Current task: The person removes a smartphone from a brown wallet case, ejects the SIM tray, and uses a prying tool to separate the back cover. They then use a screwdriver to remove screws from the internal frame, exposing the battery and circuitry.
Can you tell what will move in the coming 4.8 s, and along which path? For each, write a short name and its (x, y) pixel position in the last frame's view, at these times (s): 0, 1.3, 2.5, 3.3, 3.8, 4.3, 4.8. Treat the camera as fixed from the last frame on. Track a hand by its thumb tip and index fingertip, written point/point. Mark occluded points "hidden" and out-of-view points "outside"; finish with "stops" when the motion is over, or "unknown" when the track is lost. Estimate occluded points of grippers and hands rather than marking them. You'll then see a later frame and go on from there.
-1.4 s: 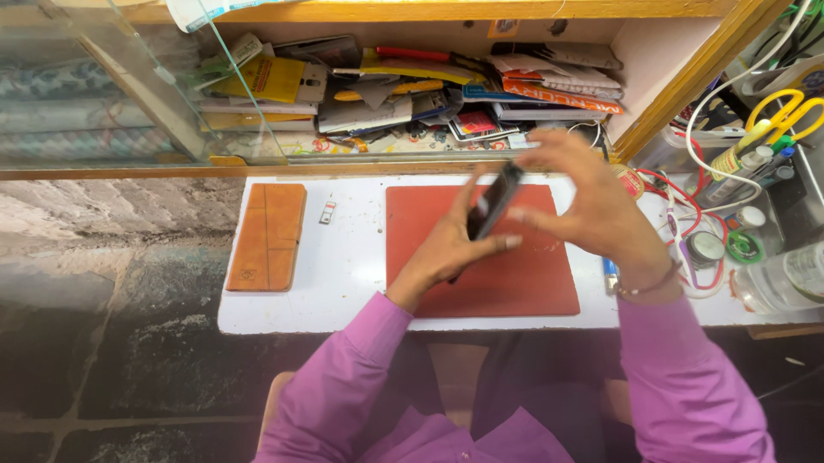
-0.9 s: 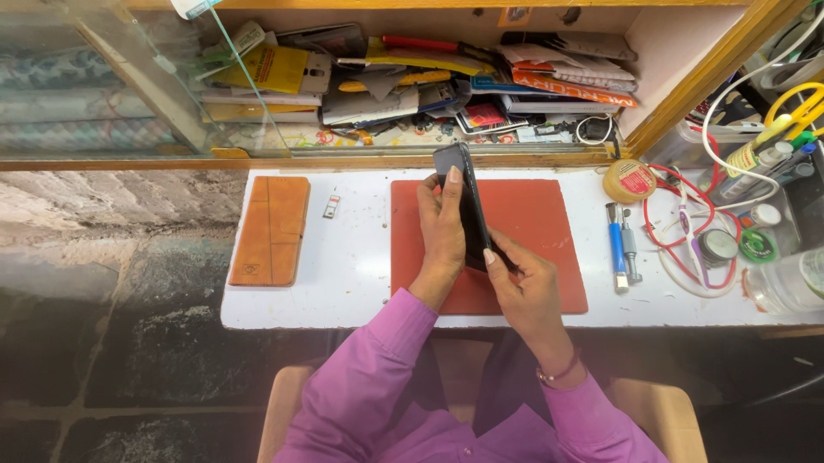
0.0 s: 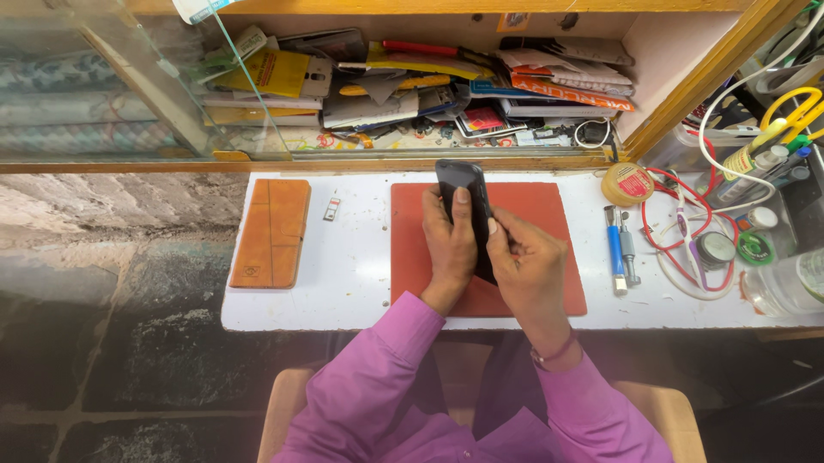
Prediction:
black smartphone: (469, 216) (491, 229) (500, 225) (531, 267) (465, 208) (493, 226) (490, 239)
left hand: (462, 191)/(456, 190) (511, 232)/(472, 196) (526, 246)/(491, 193) (542, 280)/(529, 235) (506, 213)/(455, 191) (452, 220)/(463, 210) (445, 242)/(452, 236)
right hand: (492, 223)/(490, 205) (529, 210)/(518, 213) (529, 222)/(524, 210) (522, 206)/(523, 210) (492, 258)/(501, 209) (534, 238)/(522, 216) (521, 246)/(519, 221)

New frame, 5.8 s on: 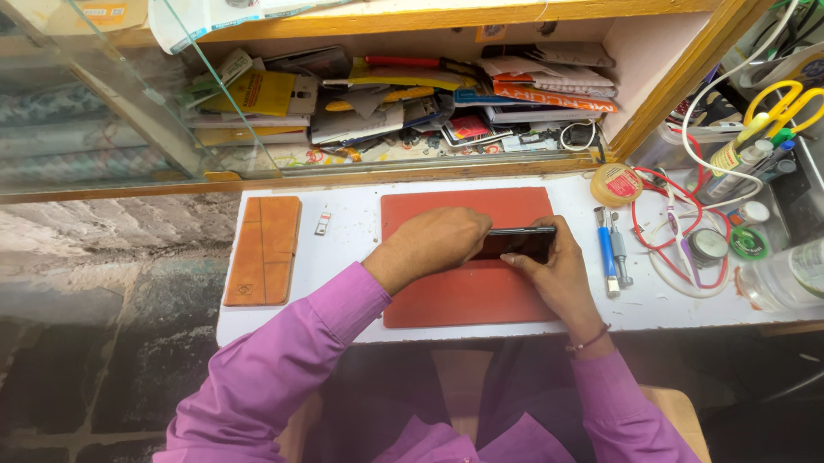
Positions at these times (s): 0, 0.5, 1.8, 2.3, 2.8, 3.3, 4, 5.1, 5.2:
black smartphone: (500, 240) (497, 245) (503, 238) (511, 237) (528, 238) (543, 240) (529, 206) (500, 205) (502, 205)
left hand: (475, 235)/(469, 236) (463, 239)/(465, 243) (466, 234)/(468, 233) (474, 237)/(476, 233) (493, 243)/(490, 238) (521, 245)/(526, 237) (501, 197)/(509, 183) (472, 191)/(479, 177) (471, 190)/(477, 175)
right hand: (506, 257)/(529, 232) (509, 256)/(532, 235) (507, 252)/(535, 230) (506, 252)/(533, 228) (504, 252)/(533, 230) (512, 254)/(539, 229) (543, 205)/(567, 170) (467, 233)/(531, 167) (461, 234)/(531, 169)

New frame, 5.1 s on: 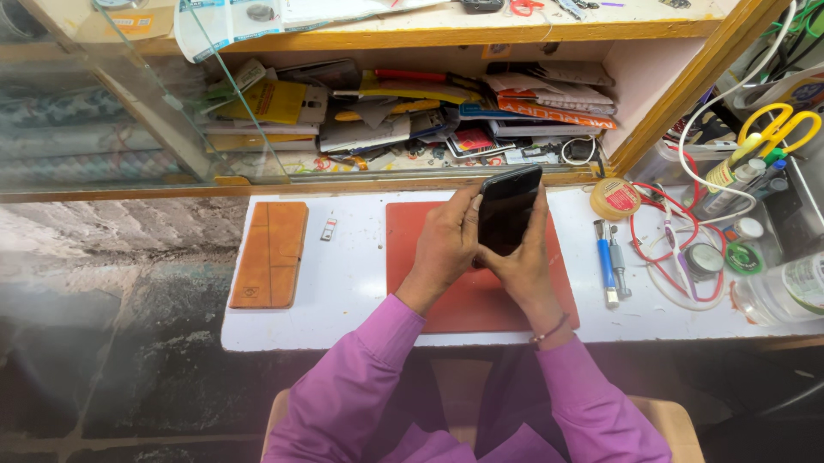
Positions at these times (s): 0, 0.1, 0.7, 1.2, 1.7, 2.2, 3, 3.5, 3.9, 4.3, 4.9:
black smartphone: (506, 213) (508, 214) (481, 209) (455, 217) (454, 220) (452, 219) (444, 221) (445, 216) (453, 217) (473, 233) (491, 237)
left hand: (479, 199)/(486, 186) (479, 199)/(484, 184) (495, 200)/(449, 154) (444, 178)/(428, 154) (437, 177)/(423, 157) (441, 180)/(423, 164) (419, 189)/(422, 166) (457, 220)/(430, 166) (490, 233)/(445, 174) (505, 247)/(460, 183) (527, 263)/(459, 184)
right hand: (473, 240)/(536, 178) (467, 241)/(536, 180) (469, 243)/(515, 195) (490, 261)/(482, 231) (488, 265)/(477, 233) (488, 256)/(480, 238) (463, 223)/(464, 212) (462, 204)/(462, 198) (469, 203)/(471, 199) (490, 208)/(489, 200) (518, 223)/(509, 213)

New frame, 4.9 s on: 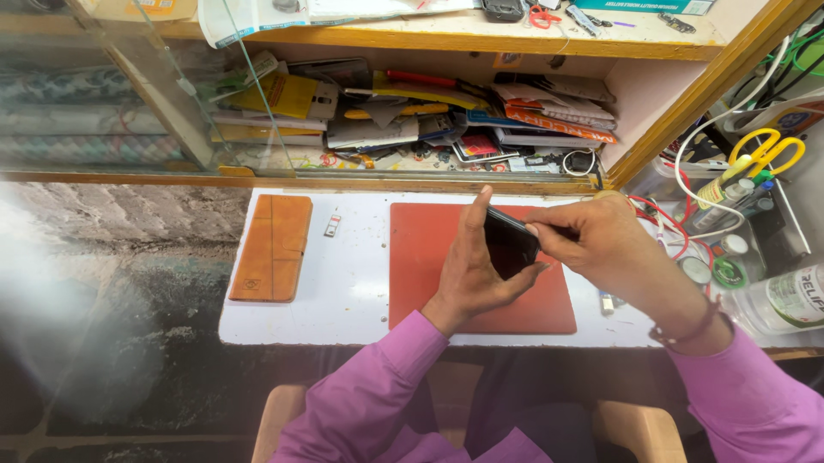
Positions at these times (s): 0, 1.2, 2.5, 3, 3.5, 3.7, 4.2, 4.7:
black smartphone: (509, 242) (521, 226) (472, 256) (472, 253) stops
left hand: (540, 269)/(482, 188) (525, 231)/(500, 191) (450, 244)/(448, 226) (447, 244)/(441, 228) (451, 242)/(446, 227) stops
right hand: (537, 229)/(527, 219) (530, 229)/(549, 189) (528, 277)/(534, 243) (762, 274)/(773, 269) unknown

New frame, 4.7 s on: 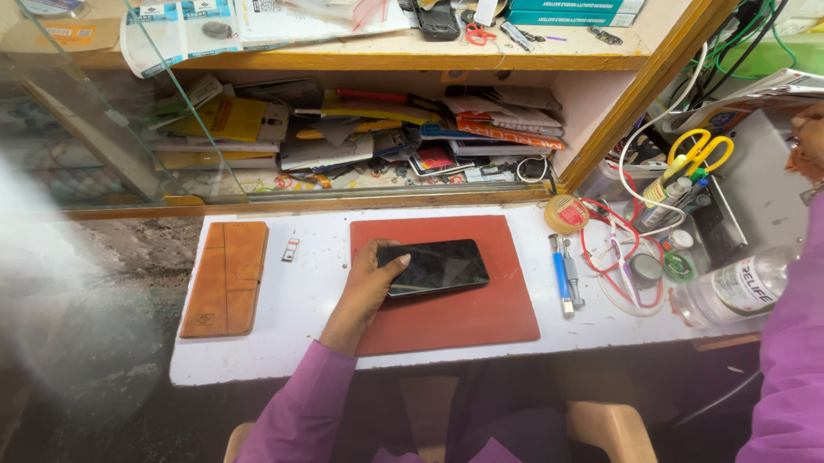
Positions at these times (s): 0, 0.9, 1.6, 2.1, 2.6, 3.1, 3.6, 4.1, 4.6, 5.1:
black smartphone: (433, 268) (426, 267) (426, 266) (427, 268) (430, 258) (430, 237) (438, 254) (435, 262) (434, 262) (447, 263)
orange cloth: (802, 162) (818, 178) outside hidden hidden hidden hidden hidden hidden hidden
small thin metal prying blade: hidden hidden hidden hidden hidden hidden (502, 252) (491, 254) (490, 257) (483, 258)
left hand: (407, 259)/(402, 247) (400, 259)/(396, 247) (398, 256)/(394, 244) (396, 255)/(394, 244) (385, 240)/(395, 243) (408, 265)/(408, 238) (407, 268)/(412, 251) (405, 271)/(409, 254) (408, 269)/(410, 250) (461, 256)/(458, 258)
right hand: (759, 131)/(779, 129) (764, 173)/(784, 147) outside (778, 184)/(813, 169) unknown

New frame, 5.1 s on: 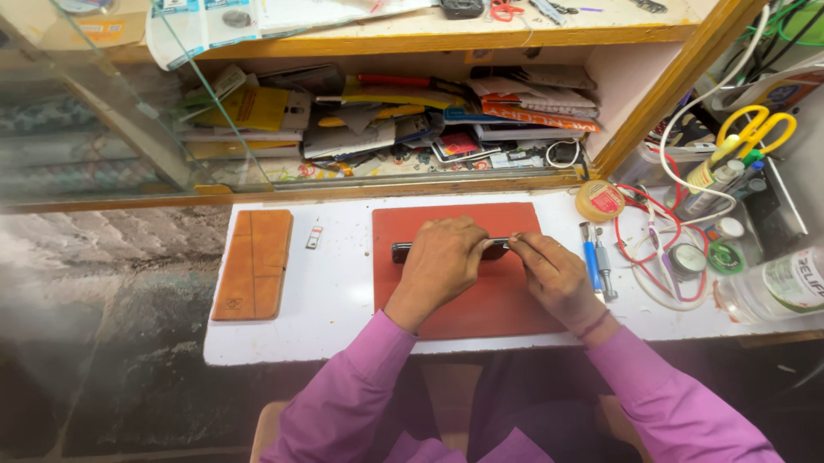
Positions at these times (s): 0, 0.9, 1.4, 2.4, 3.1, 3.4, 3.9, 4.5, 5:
black smartphone: (470, 250) (475, 245) (474, 239) (471, 247) (464, 241) (464, 244) (463, 244) (460, 235) (453, 231)
small thin metal prying blade: (507, 244) (513, 237) (507, 242) (483, 253) (471, 246) (476, 244) (473, 246) (470, 241) (466, 235)
left hand: (485, 243)/(481, 245) (498, 256)/(484, 240) (470, 252)/(471, 230) (478, 260)/(477, 238) (456, 245)/(469, 235) (454, 246)/(471, 233) (453, 251)/(457, 233) (446, 244)/(449, 234) (441, 239)/(444, 231)
right hand: (523, 254)/(512, 239) (521, 241)/(515, 231) (514, 248)/(520, 233) (487, 255)/(490, 250) (485, 252)/(478, 241) (495, 251)/(480, 241) (488, 252)/(477, 240) (482, 245)/(475, 234) (483, 244)/(470, 229)

